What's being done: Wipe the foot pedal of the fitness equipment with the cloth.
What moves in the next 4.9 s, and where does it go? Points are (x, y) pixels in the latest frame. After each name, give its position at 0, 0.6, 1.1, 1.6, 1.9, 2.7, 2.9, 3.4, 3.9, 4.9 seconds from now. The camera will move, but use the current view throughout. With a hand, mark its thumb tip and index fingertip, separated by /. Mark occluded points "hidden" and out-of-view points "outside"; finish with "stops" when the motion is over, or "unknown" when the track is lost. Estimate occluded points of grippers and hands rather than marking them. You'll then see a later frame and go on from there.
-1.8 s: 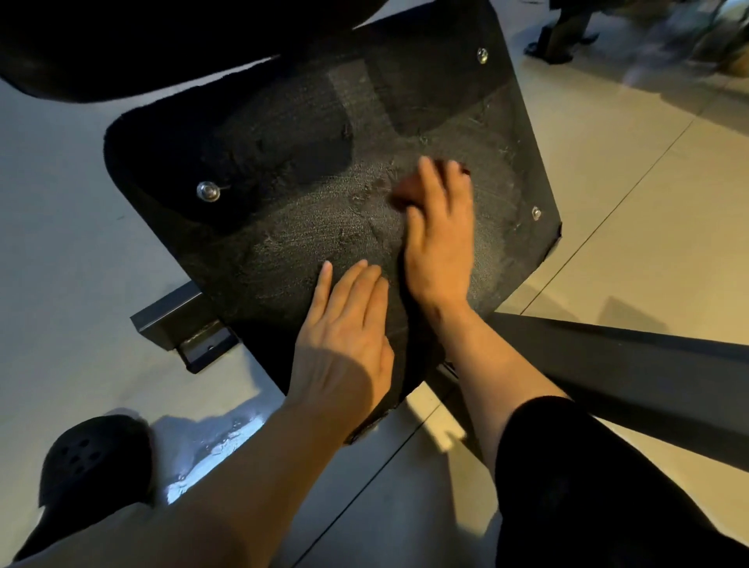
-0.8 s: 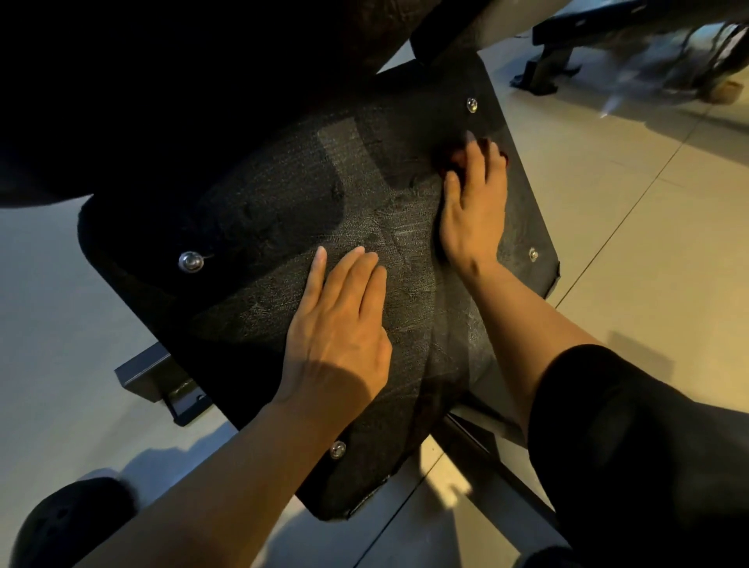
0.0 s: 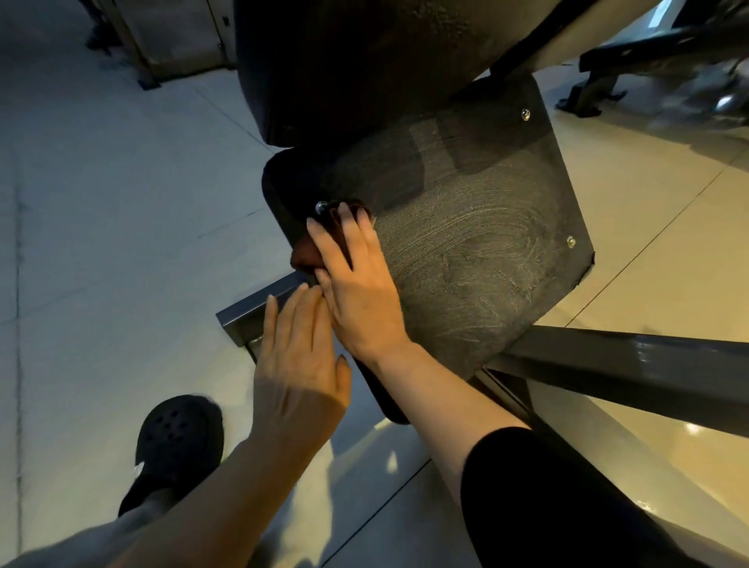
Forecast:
dark red-brown cloth: (332, 237) (423, 235) (487, 206) (463, 190) (356, 208) (404, 268) (511, 282) (348, 258) (385, 269) (307, 314)
left hand: (328, 355)/(318, 301) (379, 363)/(378, 307) (436, 338)/(435, 284) (407, 331)/(410, 285) (331, 355)/(328, 312) (383, 417)/(385, 352) (383, 415)/(389, 350) (323, 388)/(316, 331) (335, 399)/(333, 330) (232, 293)/(222, 255)
right hand: (322, 265)/(316, 220) (416, 259)/(417, 217) (476, 218)/(485, 188) (444, 207)/(458, 176) (337, 235)/(340, 193) (400, 290)/(398, 245) (498, 286)/(517, 259) (329, 283)/(336, 236) (365, 286)/(382, 248) (326, 289)/(337, 279)

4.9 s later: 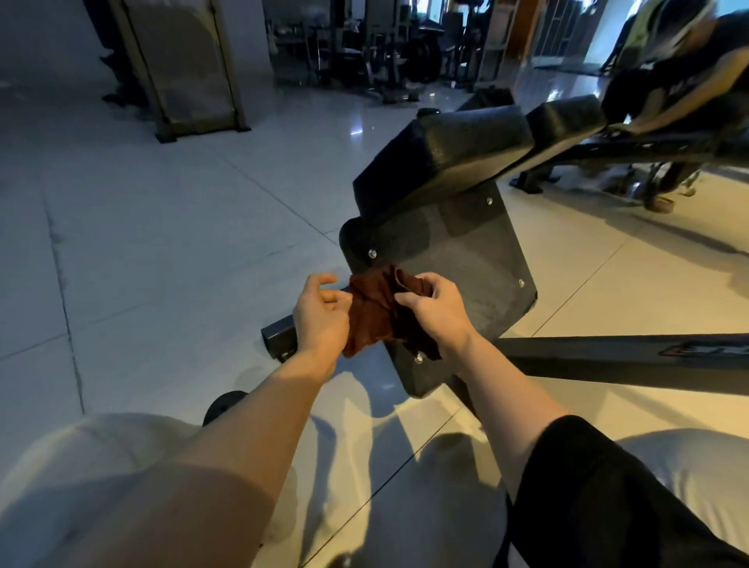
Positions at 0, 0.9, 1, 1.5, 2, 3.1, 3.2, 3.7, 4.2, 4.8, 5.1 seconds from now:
dark red-brown cloth: (384, 309) (406, 277) (413, 276) (407, 291) (420, 330) (386, 287) (403, 293) (453, 305) (486, 308) (484, 273) (510, 298)
left hand: (341, 297)/(336, 276) (370, 310)/(370, 284) (368, 307)/(368, 281) (396, 302)/(392, 280) (414, 325)/(409, 294) (368, 315)/(363, 288) (370, 320)/(366, 292) (395, 338)/(401, 305) (407, 327)/(416, 294) (430, 294)/(433, 267) (437, 297)/(439, 269)
right hand: (395, 296)/(402, 290) (378, 283)/(393, 255) (385, 275)/(402, 253) (391, 300)/(395, 272) (426, 300)/(413, 283) (376, 296)/(377, 269) (402, 297)/(404, 271) (451, 301)/(461, 283) (483, 304)/(495, 296) (469, 266)/(485, 262) (501, 291)/(515, 288)

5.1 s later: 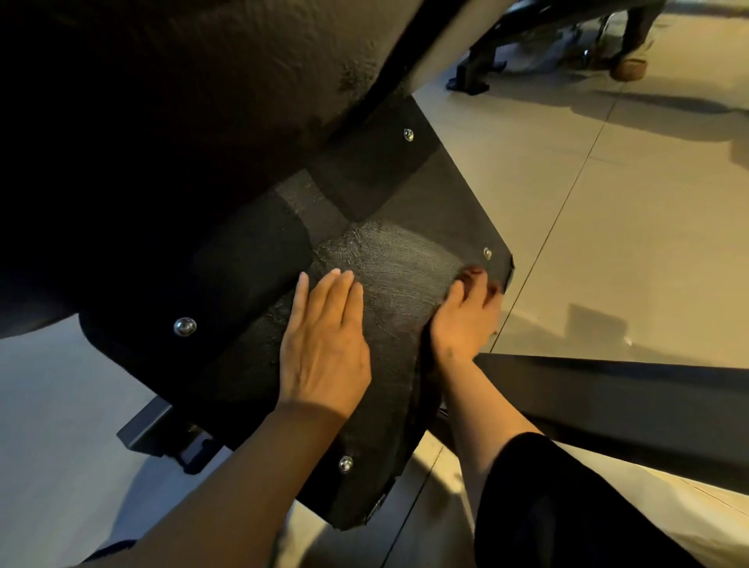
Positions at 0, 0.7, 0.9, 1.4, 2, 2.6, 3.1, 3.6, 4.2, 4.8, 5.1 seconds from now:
dark red-brown cloth: (475, 286) (450, 317) (296, 266) (375, 360) (408, 392) (389, 353) (397, 292) (423, 261) (431, 251) (333, 213) (288, 223)
left hand: (352, 339)/(346, 287) (296, 409)/(287, 342) (241, 412)/(210, 354) (245, 475)/(244, 405) (303, 471)/(314, 402) (316, 406)/(327, 349) (349, 373)/(362, 315) (360, 329)/(369, 275) (335, 339)/(339, 294) (262, 350)/(261, 305) (226, 372)/(228, 321)
right hand: (459, 280)/(479, 266) (438, 323)/(461, 308) (258, 284)/(286, 238) (348, 366)/(381, 334) (404, 395)/(451, 356) (346, 345)/(376, 307) (378, 305)/(397, 267) (408, 275)/(424, 243) (408, 248)/(427, 219) (282, 217)/(295, 182) (224, 225)/(229, 184)

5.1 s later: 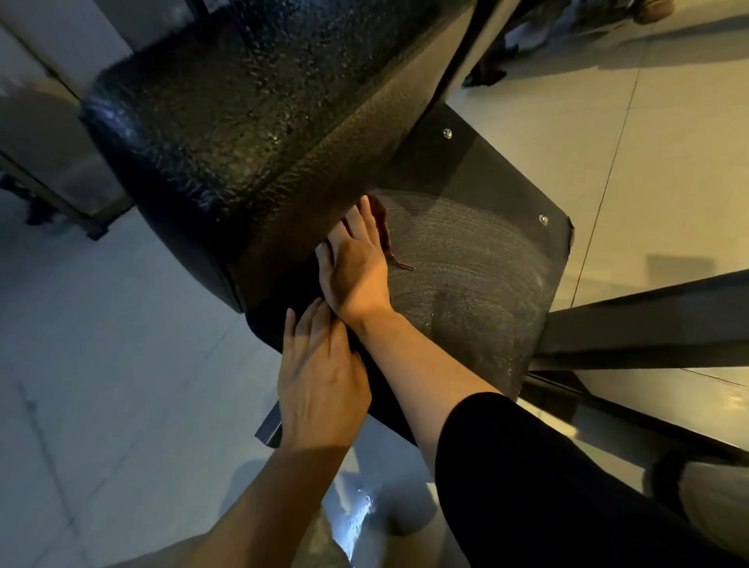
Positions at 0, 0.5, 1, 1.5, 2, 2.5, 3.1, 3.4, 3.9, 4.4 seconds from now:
dark red-brown cloth: (370, 225) (523, 297) (399, 284) (410, 340) (474, 310) (539, 278) (506, 256) (499, 240) (372, 216) (513, 285)
left hand: (346, 351)/(340, 311) (391, 407)/(379, 352) (350, 439)/(332, 378) (378, 437)/(354, 374) (435, 406)/(422, 347) (461, 368)/(450, 313) (436, 336)/(423, 281) (431, 323)/(414, 270) (365, 321)/(344, 281) (385, 365)/(362, 311)
right hand: (325, 237)/(321, 206) (516, 309)/(531, 285) (393, 309)/(392, 272) (409, 371)/(401, 326) (471, 334)/(471, 293) (526, 289)/(537, 265) (487, 268)/(497, 240) (490, 258)/(495, 229) (342, 241)/(333, 214) (498, 297)/(512, 273)

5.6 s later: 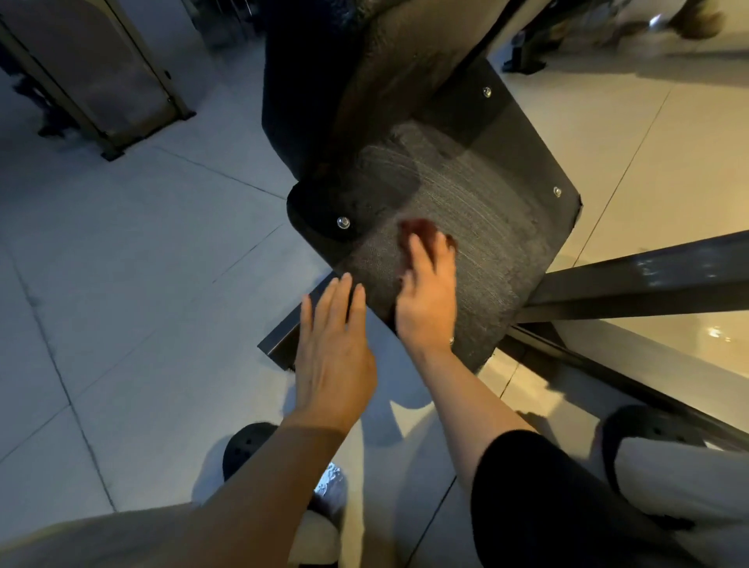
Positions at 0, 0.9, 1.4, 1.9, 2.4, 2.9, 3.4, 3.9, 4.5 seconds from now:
dark red-brown cloth: (424, 244) (453, 254) (460, 215) (443, 171) (439, 145) (428, 197) (365, 197) (455, 265) (462, 252)
left hand: (358, 351)/(355, 290) (390, 353)/(398, 295) (424, 300)/(426, 253) (404, 253)/(399, 213) (369, 255)/(364, 209) (384, 290)/(379, 235) (353, 321)/(345, 275) (367, 344)/(365, 287) (421, 334)/(420, 282)
right hand: (414, 271)/(421, 235) (432, 273)/(445, 240) (443, 236)/(449, 204) (424, 190)/(433, 156) (420, 162)/(431, 133) (416, 226)/(417, 191) (345, 221)/(350, 182) (427, 286)/(445, 253) (443, 276)/(451, 243)

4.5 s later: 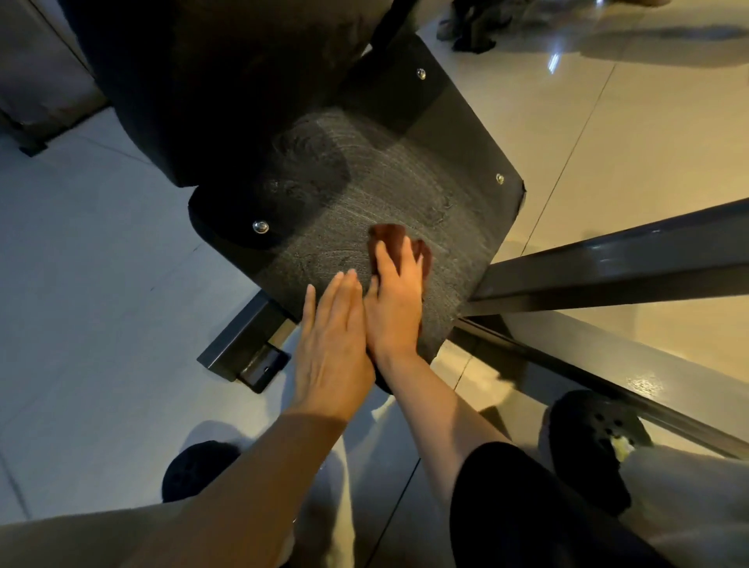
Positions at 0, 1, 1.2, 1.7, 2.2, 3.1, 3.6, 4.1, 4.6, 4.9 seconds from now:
dark red-brown cloth: (399, 251) (407, 185) (384, 188) (312, 209) (342, 253) (429, 216) (303, 184) (384, 242) (398, 278) (371, 274)
left hand: (358, 342)/(354, 286) (354, 292)/(354, 240) (350, 309)/(347, 255) (297, 338)/(288, 282) (314, 348)/(294, 290) (290, 312)/(281, 262) (292, 308)/(284, 251) (286, 340)/(277, 283) (284, 355)/(278, 297) (320, 358)/(323, 299)
right hand: (380, 277)/(388, 241) (389, 206)/(396, 174) (382, 222)/(374, 183) (291, 247)/(283, 200) (320, 283)/(324, 243) (408, 224)/(425, 202) (292, 225)/(280, 183) (350, 253)/(368, 227) (366, 295)/(383, 263) (366, 306)/(361, 262)

